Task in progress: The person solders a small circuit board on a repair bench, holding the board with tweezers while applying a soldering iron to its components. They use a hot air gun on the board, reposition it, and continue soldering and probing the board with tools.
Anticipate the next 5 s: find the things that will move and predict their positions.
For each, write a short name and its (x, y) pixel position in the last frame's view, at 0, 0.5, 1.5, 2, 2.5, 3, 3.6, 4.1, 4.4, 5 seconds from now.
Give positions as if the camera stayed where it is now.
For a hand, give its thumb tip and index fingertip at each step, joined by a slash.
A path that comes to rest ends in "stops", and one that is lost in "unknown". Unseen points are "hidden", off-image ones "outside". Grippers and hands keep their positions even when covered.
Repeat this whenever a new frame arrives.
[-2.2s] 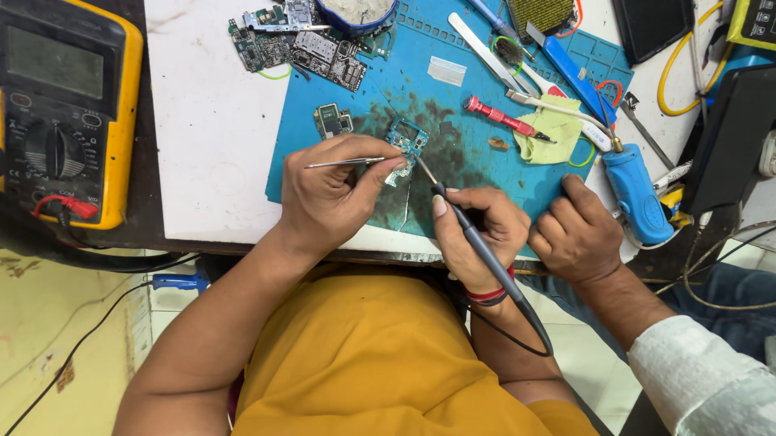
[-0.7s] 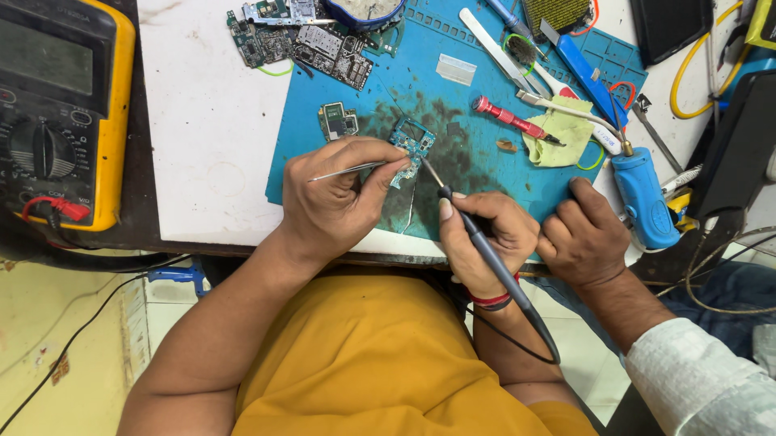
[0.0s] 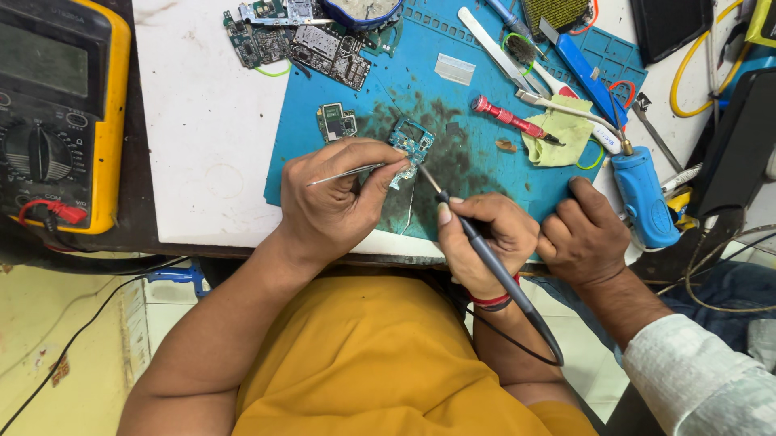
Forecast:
grey soldering iron: (486, 256) (486, 253) (485, 253) (483, 247) (483, 250) (482, 247) (483, 247) (435, 201) (438, 218) (476, 263)
metal tweezers: (353, 172) (352, 173) (353, 174) (353, 172) (352, 172) (353, 173) (354, 173) (294, 174) (299, 186) (342, 185)
small blue circuit board: (409, 148) (408, 146) (408, 147) (407, 145) (407, 146) (407, 145) (407, 146) (396, 158) (395, 163) (406, 159)
left hand: (404, 161)/(394, 155) (403, 162)/(393, 156) (404, 162)/(394, 156) (404, 161)/(394, 155) (403, 159)/(390, 153) (403, 159)/(390, 153) (402, 158)/(392, 155) (353, 163)/(342, 152) (356, 176)/(344, 166) (393, 180)/(384, 172)
right hand: (538, 221)/(544, 220) (452, 210)/(462, 208) (445, 205)/(456, 201) (442, 203)/(453, 198) (442, 202)/(454, 198) (441, 204)/(453, 198) (447, 203)/(457, 199) (434, 186)/(418, 149) (417, 194)/(422, 162) (552, 226)/(559, 225)

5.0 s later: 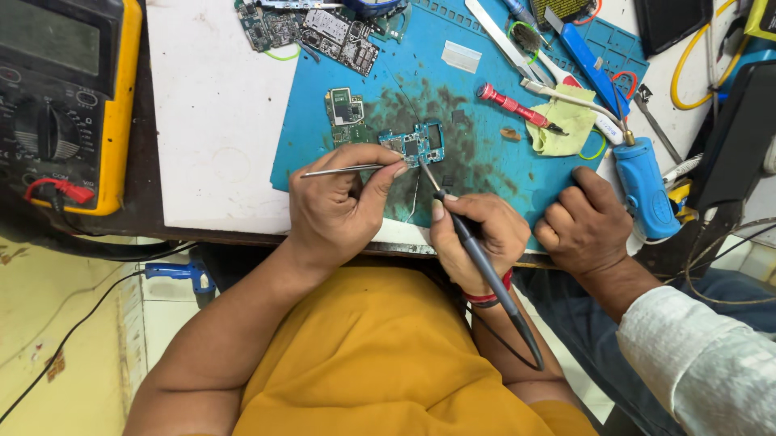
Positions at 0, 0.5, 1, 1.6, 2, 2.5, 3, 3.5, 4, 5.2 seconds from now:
grey soldering iron: (478, 256) (477, 255) (474, 255) (475, 254) (474, 254) (472, 254) (472, 254) (470, 256) (476, 253) (403, 188)
metal tweezers: (349, 170) (354, 173) (363, 190) (355, 195) (355, 195) (354, 196) (355, 196) (355, 195) (355, 194) (213, 276)
left hand: (400, 165)/(392, 157) (402, 164)/(394, 160) (407, 173)/(396, 170) (403, 170)/(393, 164) (402, 171)/(392, 165) (403, 171)/(393, 165) (403, 171)/(394, 165) (403, 172)/(393, 166) (401, 171)/(392, 166) (255, 265)/(240, 248)
right hand: (554, 219)/(561, 217) (555, 220)/(560, 222) (555, 220)/(560, 223) (555, 218)/(560, 221) (555, 216)/(560, 218) (557, 215)/(561, 217) (554, 218)/(561, 221) (553, 217)/(560, 219) (554, 218)/(560, 219) (351, 142)/(376, 108)

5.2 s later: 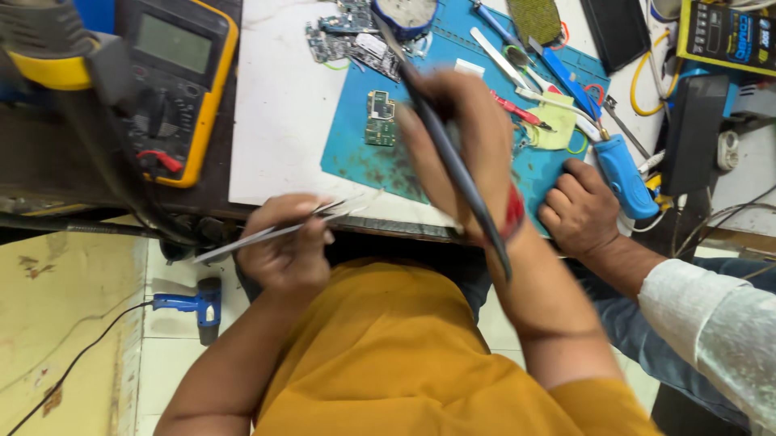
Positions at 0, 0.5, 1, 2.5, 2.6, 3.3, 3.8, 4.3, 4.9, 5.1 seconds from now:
metal tweezers: (281, 229) (223, 311) (285, 256) (510, 171) (512, 167) (473, 225) (462, 234) (455, 231) (451, 203) (449, 199)
tiny square chip: (475, 109) (475, 109) (475, 109) (475, 109) (475, 108) (456, 156) (437, 169) (426, 166) (418, 125) (415, 121)
left hand: (316, 221)/(305, 206) (273, 290)/(249, 280) (332, 242)/(318, 229) (442, 154)/(456, 122) (443, 152)/(458, 120) (402, 160)/(371, 109) (386, 156)/(375, 115) (388, 151)/(373, 73) (395, 161)/(373, 88) (399, 164)/(373, 90)

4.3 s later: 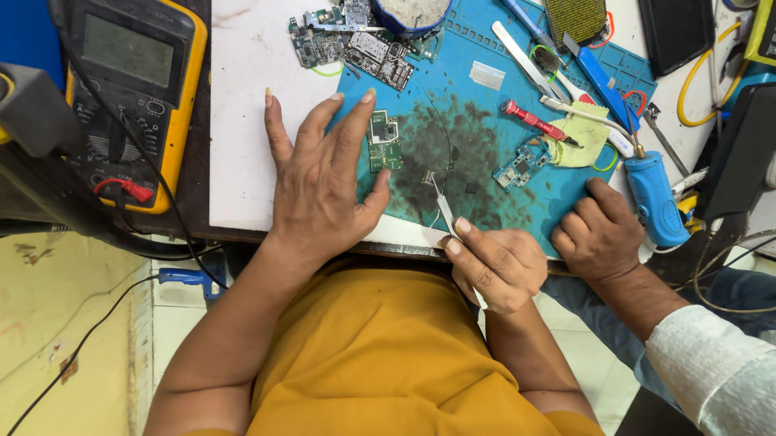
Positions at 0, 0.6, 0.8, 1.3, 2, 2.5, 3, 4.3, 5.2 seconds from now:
metal tweezers: (458, 239) (452, 230) (451, 225) (450, 223) (448, 222) (437, 227) (479, 232) (514, 89) (516, 54)
small green circuit board: (383, 142) (387, 147) (387, 146) (389, 144) (393, 150) (394, 150) (392, 153) (395, 157) (402, 165)
tiny square chip: (429, 178) (422, 167) (420, 165) (418, 162) (416, 158) (406, 166) hidden hidden hidden
left hand: (385, 171)/(366, 91) (392, 182)/(367, 108) (396, 186)/(367, 110) (403, 187)/(370, 110) (407, 186)/(374, 121) (383, 178)/(391, 172) (387, 188)/(382, 178) (405, 192)/(369, 124) (407, 208)/(373, 153)
right hand: (572, 227)/(575, 228) (447, 225)/(446, 227) (443, 225)/(441, 226) (446, 226)/(443, 225) (445, 224)/(439, 220) (437, 228)/(428, 224) (455, 231)/(479, 218) (489, 81)/(505, 66) (504, 48)/(516, 31)

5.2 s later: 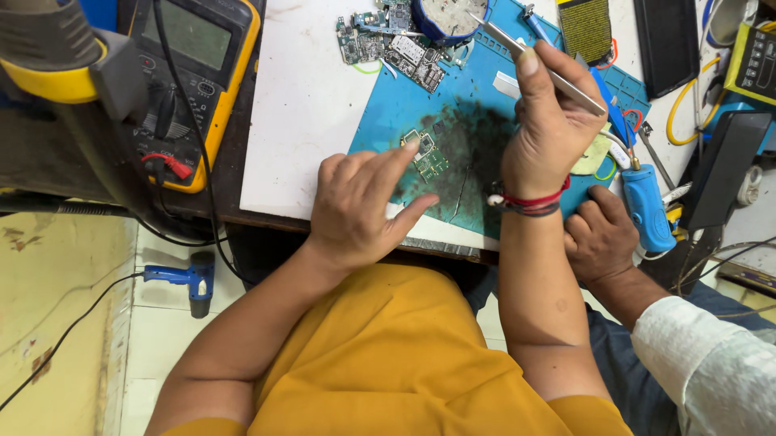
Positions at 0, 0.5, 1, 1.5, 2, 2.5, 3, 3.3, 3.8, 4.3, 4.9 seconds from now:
metal tweezers: (541, 67) (489, 179) (474, 186) (386, 244) (308, 230) (484, 193) (462, 200) (466, 202) (470, 206) (486, 201) (485, 205)
black and yellow hot air gun: (70, 109) (82, 101) (56, 144) (387, 210) (318, 237) (449, 89) (412, 22) (421, 26) (433, 30) (438, 33) (451, 42)
left hand: (431, 202)/(410, 146) (159, 180)/(111, 161) (167, 229)/(104, 198) (342, 273)/(313, 250) (270, 244)/(247, 211) outside/(459, 44) (480, 2)/(436, 63) (485, 12)/(428, 75) (496, 13)/(441, 71) (503, 17)/(449, 73) (512, 24)/(496, 56)
right hand: (531, 61)/(541, 47) (472, 175)/(483, 165) (452, 175)/(461, 168) (384, 257)/(378, 252) (325, 276)/(298, 268) (476, 204)/(490, 174) (454, 198)/(459, 184) (453, 197)/(460, 183) (453, 197)/(460, 183) (475, 196)/(484, 181) (469, 195)/(477, 185)

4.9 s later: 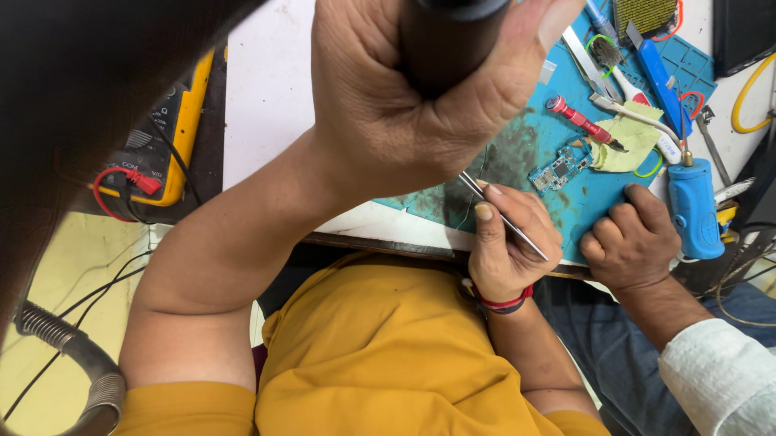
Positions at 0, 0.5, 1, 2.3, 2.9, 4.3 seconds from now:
metal tweezers: (498, 212) (492, 215) (492, 216) (499, 218) hidden outside
black and yellow hot air gun: (451, 42) (461, 49) (461, 53) (464, 55) hidden outside
left hand: (541, 14)/(516, 59) (546, 45)/(523, 68) (543, 53)/(527, 58) (531, 76)/(519, 65) unknown
right hand: (480, 200)/(490, 188) (467, 198)/(477, 188) (465, 198)/(475, 186) (478, 205)/(487, 195) (249, 222)/(208, 214) outside

